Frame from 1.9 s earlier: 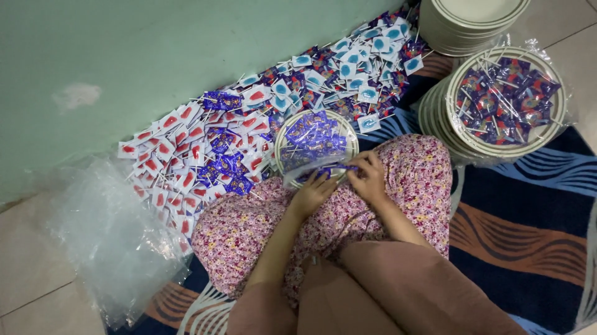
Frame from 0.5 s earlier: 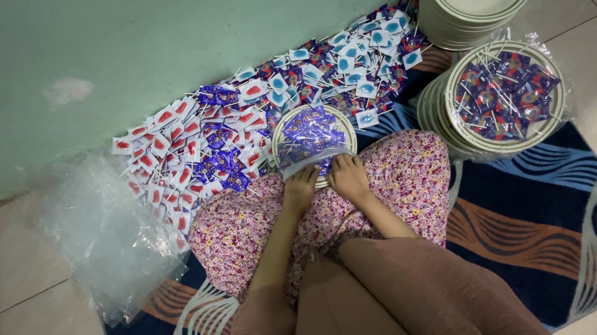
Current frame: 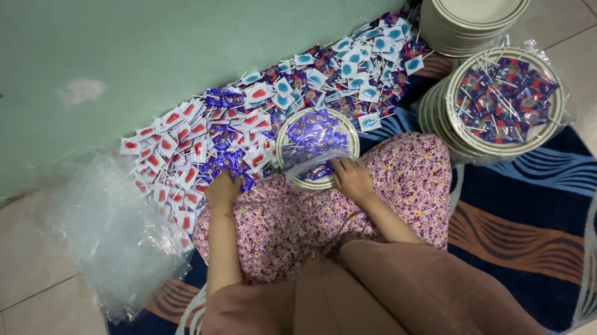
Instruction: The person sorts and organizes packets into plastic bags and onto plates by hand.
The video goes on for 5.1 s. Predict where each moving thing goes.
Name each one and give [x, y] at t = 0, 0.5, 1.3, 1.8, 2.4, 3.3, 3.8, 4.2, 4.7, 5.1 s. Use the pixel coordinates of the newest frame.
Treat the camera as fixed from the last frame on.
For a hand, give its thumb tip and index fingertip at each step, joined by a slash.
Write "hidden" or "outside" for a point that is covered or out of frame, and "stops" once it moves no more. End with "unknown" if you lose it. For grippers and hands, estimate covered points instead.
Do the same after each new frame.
purple lollipop packet: [237, 177] [238, 165] [319, 168] hidden hidden hidden hidden hidden hidden hidden
red and white lollipop packet with purple back: hidden hidden hidden hidden hidden hidden [227, 166] [223, 160] [220, 157] [242, 162]
left hand: [243, 180]/[232, 179] [249, 178]/[238, 166] [326, 176]/[329, 172] [326, 177]/[325, 167] [242, 166]/[238, 164] [246, 180]/[238, 170] [238, 167]/[229, 161] [229, 160]/[224, 155] [223, 159]/[216, 157] [244, 162]/[235, 159]

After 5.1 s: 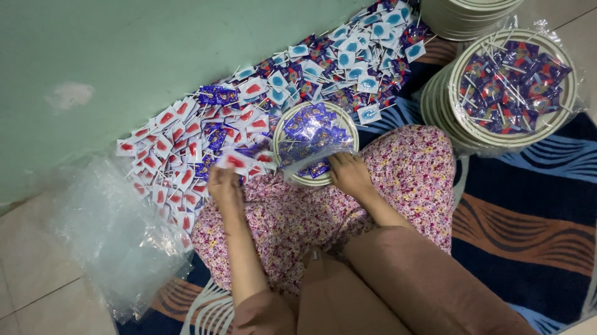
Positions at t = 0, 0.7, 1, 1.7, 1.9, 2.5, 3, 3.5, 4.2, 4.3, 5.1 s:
red and white lollipop packet with purple back: [235, 163] [305, 174] [304, 170] [312, 166] hidden hidden hidden hidden hidden hidden hidden
left hand: [237, 163]/[228, 160] [306, 170]/[301, 170] [312, 178]/[309, 174] [314, 181]/[320, 170] [316, 180]/[316, 166] [323, 184]/[315, 169] [301, 181]/[297, 171] [292, 186]/[284, 173] [292, 183]/[286, 182] [280, 184]/[278, 182] [291, 193]/[293, 177]
right hand: [329, 171]/[327, 158] [324, 180]/[322, 172] [329, 169]/[328, 160] [336, 164]/[332, 158] [333, 167]/[329, 162] [331, 168]/[327, 161] [340, 165]/[337, 159] [360, 167]/[349, 158] [342, 161]/[346, 156] [347, 157]/[351, 152] [350, 155]/[347, 145]

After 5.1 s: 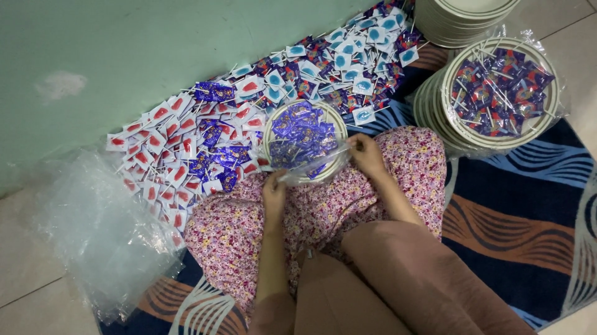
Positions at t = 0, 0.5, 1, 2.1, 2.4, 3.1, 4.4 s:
left hand: [287, 190]/[289, 175] [288, 183]/[286, 173] [294, 182]/[288, 170] [282, 178]/[284, 171] [294, 182]/[290, 179] [273, 185]/[274, 180] [272, 184]/[275, 186]

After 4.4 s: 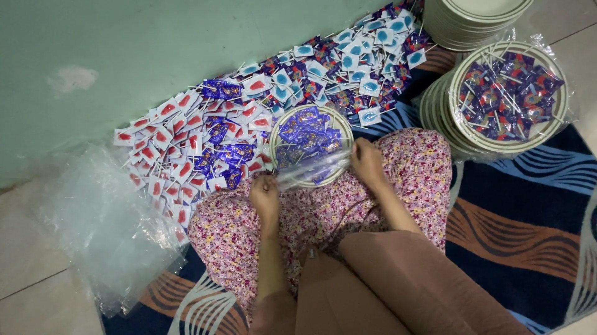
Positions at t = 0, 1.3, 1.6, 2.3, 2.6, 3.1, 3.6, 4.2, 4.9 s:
cream plate of purple lollipops: [312, 145] [312, 145] [312, 145] [312, 145] [312, 145] [308, 145] [315, 123] [333, 87] [319, 99]
clear plastic bag: [312, 150] [312, 151] [311, 151] [311, 151] [310, 160] [311, 156] [309, 144] [317, 117] [319, 110]
left hand: [273, 183]/[277, 184] [272, 184]/[272, 178] [281, 189]/[277, 181] [274, 195]/[273, 190] [278, 232]/[282, 222] [323, 202]/[326, 176] [280, 191]/[291, 190] [257, 189]/[275, 186] [264, 110]/[270, 106]
right hand: [351, 151]/[351, 153] [361, 154]/[364, 153] [350, 157]/[350, 150] [359, 165]/[359, 159] [370, 175]/[379, 177] [336, 131]/[339, 129] [350, 119]/[355, 115] [378, 103]/[387, 99] [369, 116]/[379, 108]

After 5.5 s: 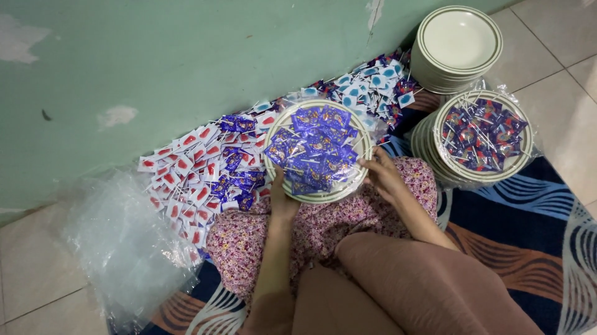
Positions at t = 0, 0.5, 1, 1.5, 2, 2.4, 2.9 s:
cream plate of purple lollipops: [318, 151] [306, 142] [301, 155] [286, 175] [198, 248] outside outside
clear plastic bag: [320, 149] [306, 142] [302, 154] [286, 173] [198, 246] outside outside
left hand: [276, 163]/[292, 158] [270, 174]/[283, 166] [270, 187]/[276, 179] [245, 210]/[265, 188] [180, 300]/[189, 271] outside outside
right hand: [362, 158]/[367, 150] [345, 158]/[308, 173] [349, 149]/[326, 156] [325, 169]/[321, 169] [278, 200]/[266, 185] [303, 182]/[298, 182] [342, 164]/[335, 163]

